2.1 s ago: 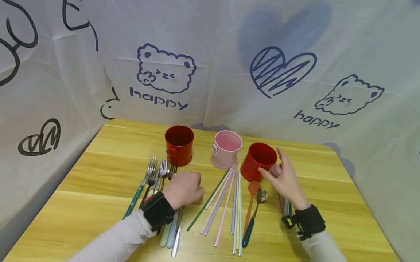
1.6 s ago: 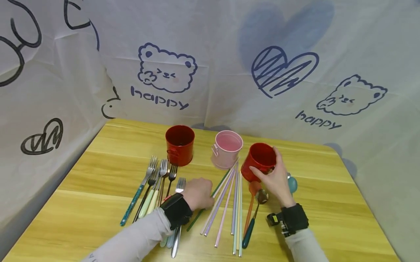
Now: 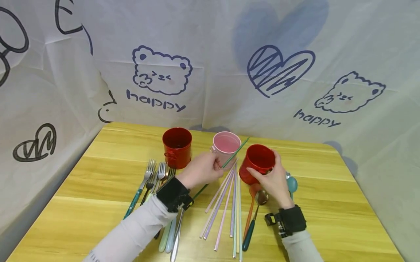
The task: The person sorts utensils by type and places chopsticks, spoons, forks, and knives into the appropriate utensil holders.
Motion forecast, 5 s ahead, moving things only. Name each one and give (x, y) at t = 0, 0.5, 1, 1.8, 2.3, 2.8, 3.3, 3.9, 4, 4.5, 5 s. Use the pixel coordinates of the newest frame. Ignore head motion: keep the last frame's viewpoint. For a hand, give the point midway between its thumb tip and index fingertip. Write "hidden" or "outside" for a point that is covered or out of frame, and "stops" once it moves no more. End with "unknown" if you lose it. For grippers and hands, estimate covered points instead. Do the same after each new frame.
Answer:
dark green chopstick: (220, 170) (242, 125) (261, 138) (272, 144) stops
left hand: (219, 167) (238, 133) (257, 142) (243, 153) (222, 169) (220, 183) stops

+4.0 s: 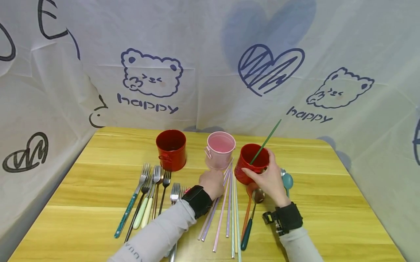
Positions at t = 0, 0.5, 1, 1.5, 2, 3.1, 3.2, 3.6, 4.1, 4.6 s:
pale pink chopstick: (220, 184) (219, 186) (220, 183) (224, 175) (233, 155) (255, 129) (257, 130) (258, 139) (264, 142) (264, 142)
left hand: (218, 184) (218, 185) (217, 184) (221, 176) (227, 160) (252, 136) (251, 137) (251, 145) (242, 151) (227, 161)

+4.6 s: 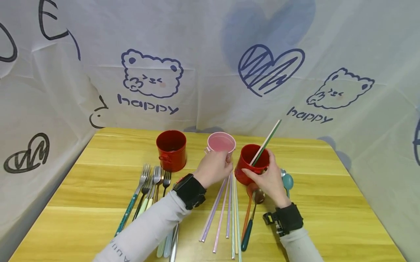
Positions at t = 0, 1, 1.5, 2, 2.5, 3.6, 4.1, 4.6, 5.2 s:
pale pink chopstick: (215, 206) (215, 206) (214, 205) (212, 202) (211, 202) (219, 191) (224, 173) (236, 146) (252, 123)
left hand: (227, 162) (215, 195) (214, 196) (216, 194) (216, 194) (220, 183) (224, 167) (234, 145) (250, 128)

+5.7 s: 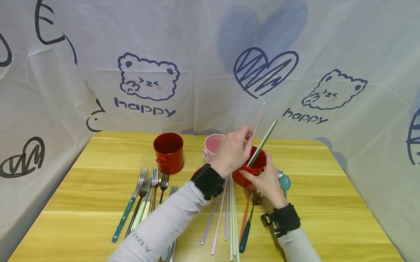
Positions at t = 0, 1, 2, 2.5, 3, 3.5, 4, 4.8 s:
pale pink chopstick: (253, 135) (259, 142) stops
lavender chopstick: (215, 208) (215, 208) (215, 208) (215, 208) (215, 208) (213, 205) (211, 200) (215, 195)
left hand: (250, 138) (238, 155) (223, 179) (220, 193) (216, 197) (215, 195) (215, 194) (218, 185)

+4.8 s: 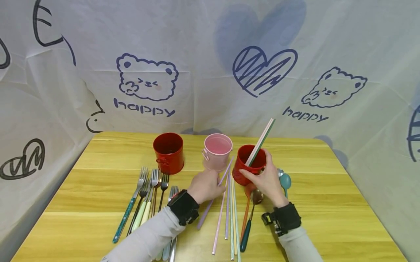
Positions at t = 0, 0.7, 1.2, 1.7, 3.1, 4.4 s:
lavender chopstick: (215, 194) (227, 165) (240, 135) (253, 120) (250, 139) (250, 139)
left hand: (219, 184) (226, 161) (239, 135) (249, 125) (234, 154) (221, 196)

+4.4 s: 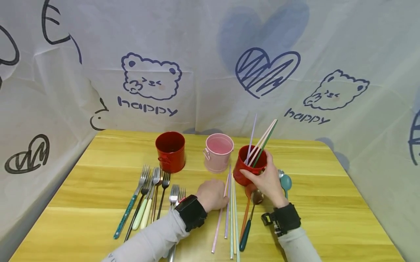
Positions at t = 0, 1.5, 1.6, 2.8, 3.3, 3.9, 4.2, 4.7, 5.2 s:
pink chopstick: (220, 215) (220, 210) (220, 210) (223, 191) (230, 171) (240, 145) (252, 126) (257, 130) (271, 146)
left hand: (222, 195) (221, 200) (221, 200) (224, 184) (228, 167) (238, 144) (248, 131) (254, 133) (244, 145)

